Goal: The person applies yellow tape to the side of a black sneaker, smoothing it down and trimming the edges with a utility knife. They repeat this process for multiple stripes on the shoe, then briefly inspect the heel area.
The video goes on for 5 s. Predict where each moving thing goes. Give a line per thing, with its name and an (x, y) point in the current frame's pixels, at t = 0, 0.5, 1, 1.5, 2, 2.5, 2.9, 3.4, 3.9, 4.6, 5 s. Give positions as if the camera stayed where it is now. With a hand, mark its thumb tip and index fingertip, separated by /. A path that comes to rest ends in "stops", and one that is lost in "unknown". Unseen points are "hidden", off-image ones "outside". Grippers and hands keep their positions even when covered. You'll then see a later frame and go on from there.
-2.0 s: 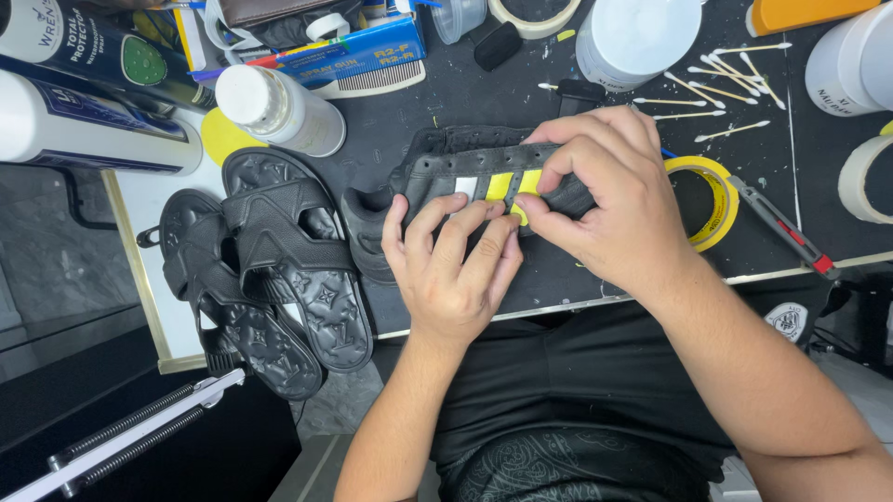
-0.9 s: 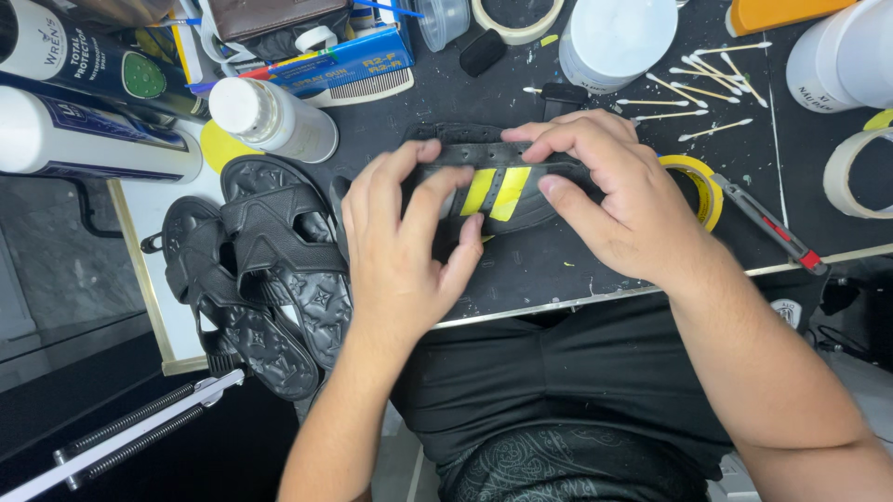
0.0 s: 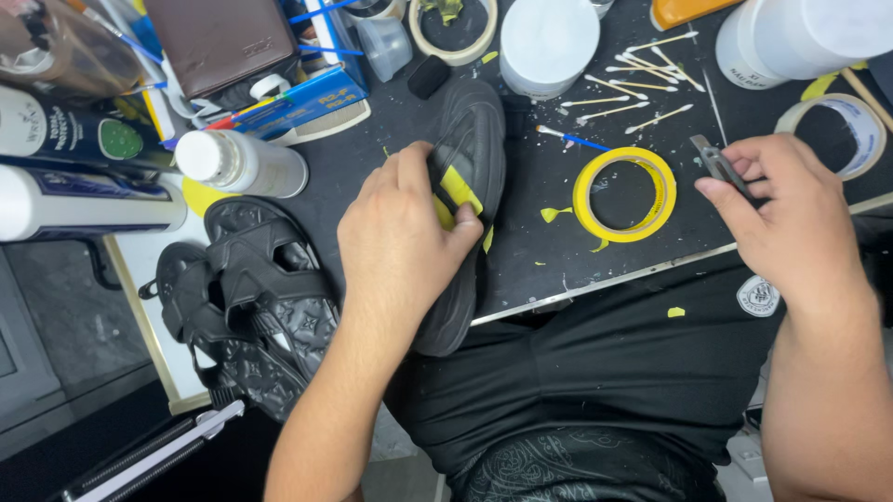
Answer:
grey and red utility knife: (726, 170) (587, 179) (553, 167) (569, 156) (557, 157) (558, 158) (559, 163) (565, 157) (574, 142) (542, 245) (529, 248)
left hand: (466, 210)/(426, 151) (463, 210)/(450, 150) (463, 223)/(465, 143) stops
right hand: (697, 186)/(723, 161) (566, 199)/(555, 179) (537, 187)/(518, 172) (527, 208)/(496, 194) (517, 205)/(495, 193) (521, 205)/(496, 193) (525, 211)/(496, 191) (531, 208)/(500, 189) (547, 197)/(511, 176) (489, 240)/(473, 221) (493, 240)/(477, 220)

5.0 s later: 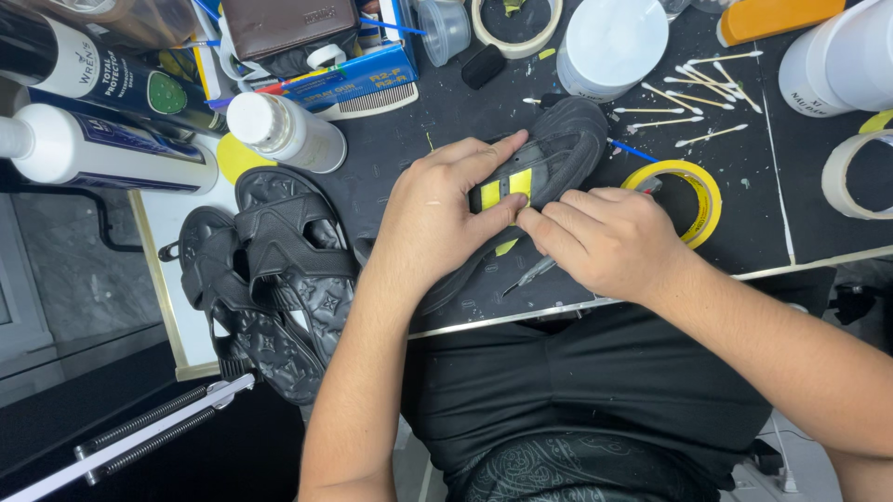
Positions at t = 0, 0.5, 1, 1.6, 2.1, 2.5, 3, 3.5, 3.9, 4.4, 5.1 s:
black sneaker: (497, 202) (499, 203) (501, 203) (491, 194) (486, 197) (478, 197) (458, 171) stops
grey and red utility knife: (579, 244) (585, 239) (587, 237) (627, 288) (761, 192) (735, 219) (777, 215) (722, 258) (698, 259) (713, 272) (739, 233)
left hand: (520, 206)/(529, 134) (526, 208)/(532, 138) (516, 224)/(535, 137) (503, 202)/(516, 116) (516, 190)/(509, 127) (479, 145)/(487, 117) (432, 202)/(398, 142) (442, 188)/(402, 119) (528, 241)/(520, 232) (637, 271)/(625, 260) (545, 283)/(534, 273)
right hand: (539, 233)/(526, 211) (549, 232)/(531, 220) (545, 235)/(531, 221) (602, 258)/(604, 250) (753, 186)/(763, 183) (733, 231)/(729, 203) (758, 220)/(760, 206) (676, 252)/(680, 222) (655, 260)/(657, 232) (660, 276)/(660, 247) (697, 249)/(708, 201)

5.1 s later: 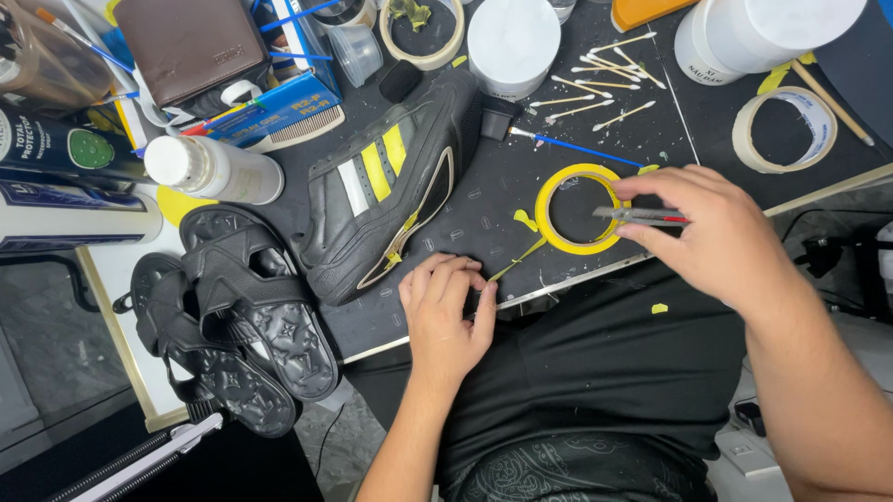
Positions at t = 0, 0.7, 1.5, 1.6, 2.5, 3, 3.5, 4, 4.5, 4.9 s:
black sneaker: (388, 185) (388, 185) (388, 185) (388, 185) (388, 185) (388, 185) (430, 223) (447, 248) stops
grey and red utility knife: (653, 216) (595, 287) (582, 284) (589, 288) (636, 211) stops
strip of yellow tape: (513, 262) (532, 258) (487, 269) (478, 270) (474, 251) (491, 253) (486, 221) (465, 268) (458, 276) (467, 272)
left hand: (493, 287)/(480, 280) (515, 308)/(531, 267) (482, 298)/(492, 255) (475, 298)/(483, 255) (491, 356)/(470, 258) (345, 237)/(322, 197) (380, 251)/(391, 233) (460, 308)/(412, 251) (440, 283)/(434, 264) (438, 282)/(415, 267)
right hand: (625, 235)/(627, 190) (574, 302)/(565, 267) (580, 302)/(567, 268) (582, 306)/(570, 269) (477, 276)/(504, 252) (507, 262)/(498, 245) (499, 239)/(496, 225) (475, 278)/(464, 269) (474, 284)/(460, 269) (473, 272)/(479, 264)

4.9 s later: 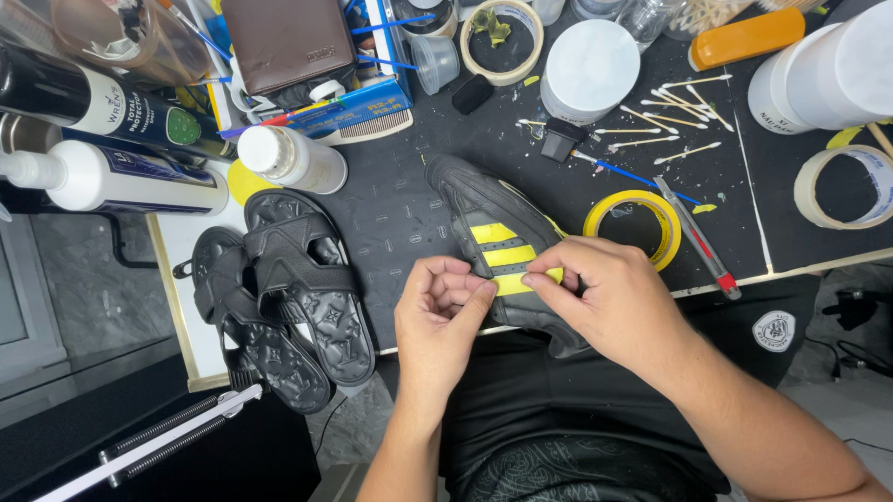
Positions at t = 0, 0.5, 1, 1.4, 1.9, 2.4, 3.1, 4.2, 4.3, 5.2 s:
left hand: (489, 287)/(467, 269) (489, 284)/(456, 287) (493, 287)/(459, 289) (492, 285)/(462, 290) (498, 281)/(472, 285) (506, 278)/(471, 282) (505, 282)/(473, 286) (541, 276)/(477, 261) (540, 276)/(479, 258) (522, 275)/(478, 255)
right hand: (530, 284)/(537, 276) (529, 281)/(545, 277) (532, 282)/(547, 278) (530, 283)/(549, 280) (531, 284)/(550, 276) (548, 278)/(553, 271) (550, 280)/(558, 270) (552, 279)/(559, 267) (555, 278)/(562, 267) (573, 273)/(561, 264)

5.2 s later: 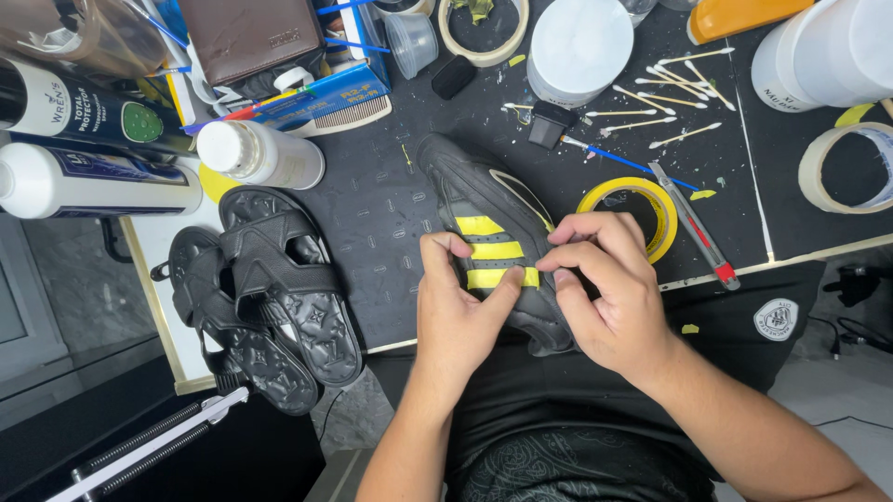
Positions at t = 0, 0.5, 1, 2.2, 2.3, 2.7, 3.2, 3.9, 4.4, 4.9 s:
grey and red utility knife: (694, 226) (694, 226) (694, 226) (585, 251) (545, 248) (538, 240) (526, 240) (526, 236) (532, 238) (536, 232)
strip of yellow tape: (501, 278) (509, 277) (505, 267) (474, 259) stops
left hand: (511, 273)/(465, 254) (477, 270)/(461, 247) (475, 252)/(470, 213) (454, 208)/(457, 193) (450, 204)/(456, 199) (443, 203)/(452, 200) (452, 203)/(464, 203) (458, 209)/(464, 204) (477, 226)/(472, 210) (476, 225)/(471, 212)
right hand: (562, 272)/(549, 264) (553, 285)/(537, 270) (570, 285)/(564, 269) (583, 263)/(583, 229) (549, 269)/(542, 236) (545, 248)/(536, 233) (525, 259)/(518, 238) (521, 256)/(516, 233) (525, 258)/(521, 234) (536, 246)/(532, 227)

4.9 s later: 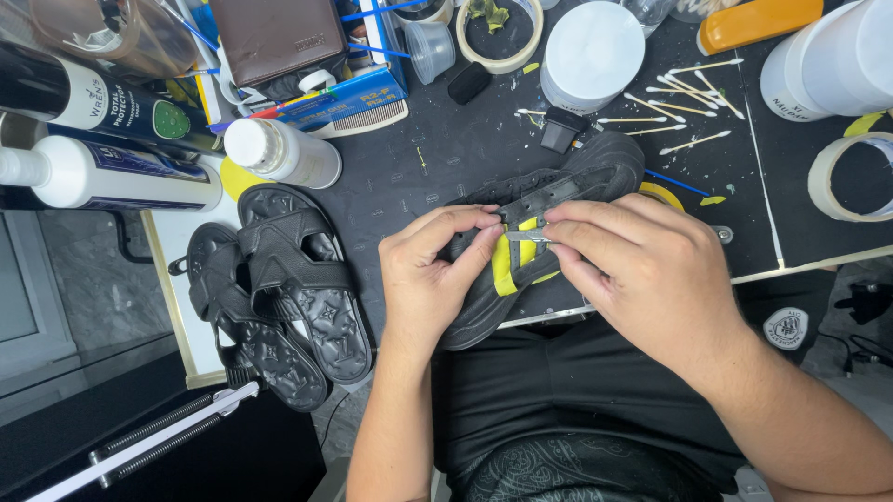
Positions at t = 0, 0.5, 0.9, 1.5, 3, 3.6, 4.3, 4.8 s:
black sneaker: (530, 240) (529, 240) (523, 240) (520, 237) (536, 233) (541, 226) stops
grey and red utility knife: (555, 237) (563, 240) (570, 259) (569, 261) (548, 269) (543, 258) (540, 254) (548, 254)
left hand: (496, 229)/(491, 216) (496, 226)/(488, 216) (488, 229)/(485, 214) (463, 207)/(460, 197) (506, 287)/(454, 285) (506, 274)/(454, 268) (511, 274)/(455, 269) (501, 279)/(486, 261)
right hand: (556, 250)/(552, 231) (563, 252)/(560, 233) (582, 275)/(586, 262) (580, 276)/(581, 263) (553, 283)/(547, 263) (548, 274)/(539, 256) (553, 277)/(539, 257) (556, 272)/(547, 254)

